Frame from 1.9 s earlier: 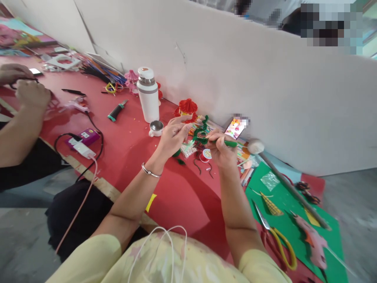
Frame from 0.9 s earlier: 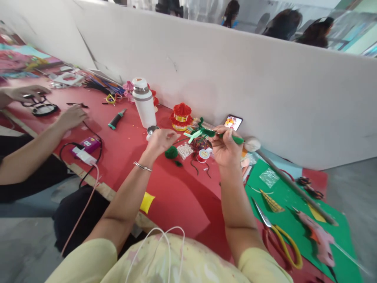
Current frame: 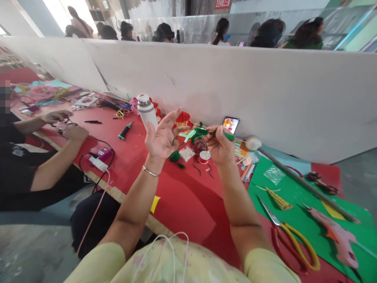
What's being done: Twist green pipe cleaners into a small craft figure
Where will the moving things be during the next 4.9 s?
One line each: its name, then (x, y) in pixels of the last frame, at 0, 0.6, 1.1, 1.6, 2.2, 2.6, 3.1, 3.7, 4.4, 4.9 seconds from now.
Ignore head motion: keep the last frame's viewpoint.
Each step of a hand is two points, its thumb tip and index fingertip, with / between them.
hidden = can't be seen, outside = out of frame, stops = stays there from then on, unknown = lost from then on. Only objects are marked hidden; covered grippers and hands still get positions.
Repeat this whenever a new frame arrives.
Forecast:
green-handled crochet hook: (224, 134) (223, 137) (215, 139) (209, 146) (213, 141) (215, 141) (214, 142) (213, 144) (207, 148) (206, 149)
fuzzy green craft piece: (201, 131) (199, 137) (194, 136) (193, 131) (192, 133) (189, 135) (189, 137) (188, 135) (186, 135) (185, 135)
right hand: (218, 127)/(211, 131) (214, 131)/(206, 135) (203, 133)/(198, 136) (194, 139)/(193, 133) (199, 140)/(198, 134) (199, 142)/(198, 136) (200, 143)/(197, 139) (199, 142)/(194, 142) (193, 146)/(190, 142) (194, 147)/(189, 144)

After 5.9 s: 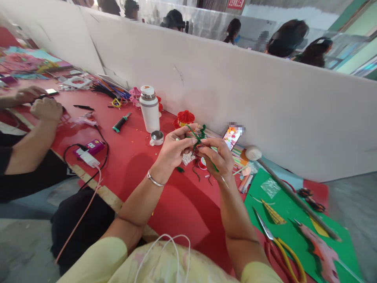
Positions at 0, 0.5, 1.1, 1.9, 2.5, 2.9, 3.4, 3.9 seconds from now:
green-handled crochet hook: (213, 164) (210, 165) (212, 163) (218, 161) (226, 156) (224, 160) (228, 150) (222, 150)
left hand: (198, 141)/(199, 127) (201, 140)/(201, 125) (200, 140)/(202, 128) (193, 141)/(197, 131) (193, 145)/(200, 135) (193, 144)/(198, 134) (196, 143)/(199, 134) (196, 141)/(197, 131)
right hand: (199, 154)/(197, 151) (199, 151)/(197, 148) (199, 152)/(198, 148) (202, 155)/(198, 153) (211, 154)/(206, 156) (208, 156)/(204, 156) (217, 146)/(209, 147) (212, 147)/(204, 144)

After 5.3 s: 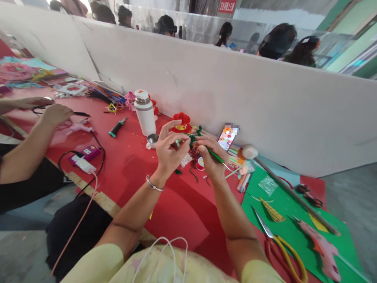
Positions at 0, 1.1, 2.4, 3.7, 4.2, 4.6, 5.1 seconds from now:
green-handled crochet hook: (214, 155) (204, 163) (218, 156) (224, 147) (217, 151) (215, 154) (221, 153)
left hand: (188, 138)/(189, 140) (187, 138)/(191, 138) (191, 139)/(188, 145) (185, 133)/(185, 140) (197, 142)/(195, 126) (200, 139)/(194, 122) (196, 145)/(196, 130)
right hand: (199, 146)/(196, 144) (191, 153)/(189, 149) (201, 150)/(198, 149) (215, 143)/(209, 143) (203, 145)/(199, 143) (201, 148)/(199, 143) (205, 151)/(203, 147)

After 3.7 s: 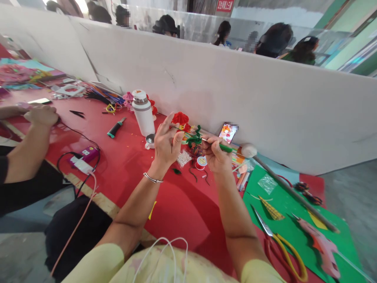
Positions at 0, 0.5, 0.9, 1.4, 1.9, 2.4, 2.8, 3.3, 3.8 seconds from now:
green-handled crochet hook: (222, 146) (215, 150) (213, 154) (219, 153) (222, 156) (222, 157) (215, 150) (216, 147) (217, 147)
fuzzy green craft piece: (194, 141) (196, 142) (196, 139) (194, 143) (189, 148) (189, 152) (192, 146) (195, 141) (193, 138)
left hand: (183, 132)/(183, 140) (195, 142)/(193, 125) (198, 138)/(192, 122) (194, 145)/(194, 129) (189, 148)/(195, 135) (187, 152)/(200, 144) (193, 147)/(198, 137) (195, 142)/(196, 133) (193, 138)/(191, 136)
right hand: (213, 142)/(208, 142) (201, 144)/(197, 143) (199, 148)/(197, 142) (203, 150)/(202, 146) (202, 157)/(200, 152) (205, 159)/(202, 156) (204, 149)/(199, 147) (204, 142)/(201, 139) (205, 141)/(200, 140)

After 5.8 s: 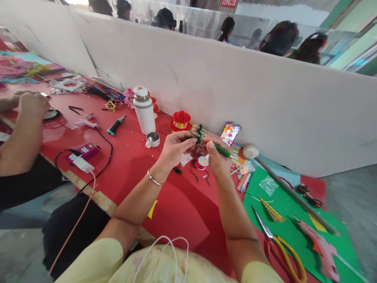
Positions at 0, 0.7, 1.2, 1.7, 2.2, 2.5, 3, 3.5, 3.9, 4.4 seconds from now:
green-handled crochet hook: (219, 149) (215, 152) (220, 148) (222, 150) (219, 152) (216, 153) (205, 163) (220, 156) (225, 151) (216, 149)
fuzzy green craft piece: (199, 139) (198, 138) (199, 142) (196, 146) (194, 143) (193, 142) (195, 138) (193, 149) (195, 151) (197, 143)
left hand: (199, 138)/(197, 138) (196, 142)/(198, 134) (198, 144)/(198, 137) (195, 146)/(196, 141) (189, 142)/(195, 140) (188, 142)/(195, 141) (196, 140)/(196, 135) (192, 147)/(193, 144) (194, 149)/(196, 144) (199, 144)/(198, 136)
right hand: (206, 142)/(202, 141) (200, 144)/(199, 140) (210, 143)/(204, 142) (207, 148)/(203, 148) (202, 148)/(198, 148) (201, 149)/(197, 148) (196, 148)/(193, 143) (202, 153)/(198, 153) (213, 150)/(205, 151) (205, 147)/(199, 143)

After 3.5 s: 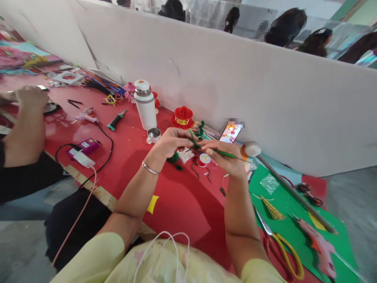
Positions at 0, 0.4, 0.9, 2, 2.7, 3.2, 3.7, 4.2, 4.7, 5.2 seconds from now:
green-handled crochet hook: (224, 153) (229, 148) (220, 146) (222, 151) (229, 146) (218, 149) (221, 147) (223, 151) (217, 145) (220, 142)
fuzzy green craft piece: (196, 146) (198, 148) (200, 140) (197, 138) (196, 145) (200, 133) (198, 139) (195, 140) (198, 144) (203, 142)
left hand: (195, 144)/(196, 140) (197, 146)/(199, 141) (202, 140)/(202, 133) (196, 140)/(198, 134) (197, 147)/(202, 142) (203, 135)/(200, 128) (198, 137)/(199, 134) (195, 139)/(194, 135) (201, 144)/(201, 138) (206, 137)/(203, 141)
right hand: (205, 150)/(201, 150) (216, 147)/(209, 148) (208, 143)/(202, 140) (206, 147)/(203, 144) (220, 144)/(210, 148) (205, 143)/(202, 137) (209, 143)/(204, 138) (206, 147)/(203, 144) (219, 141)/(208, 145) (210, 138)/(205, 137)

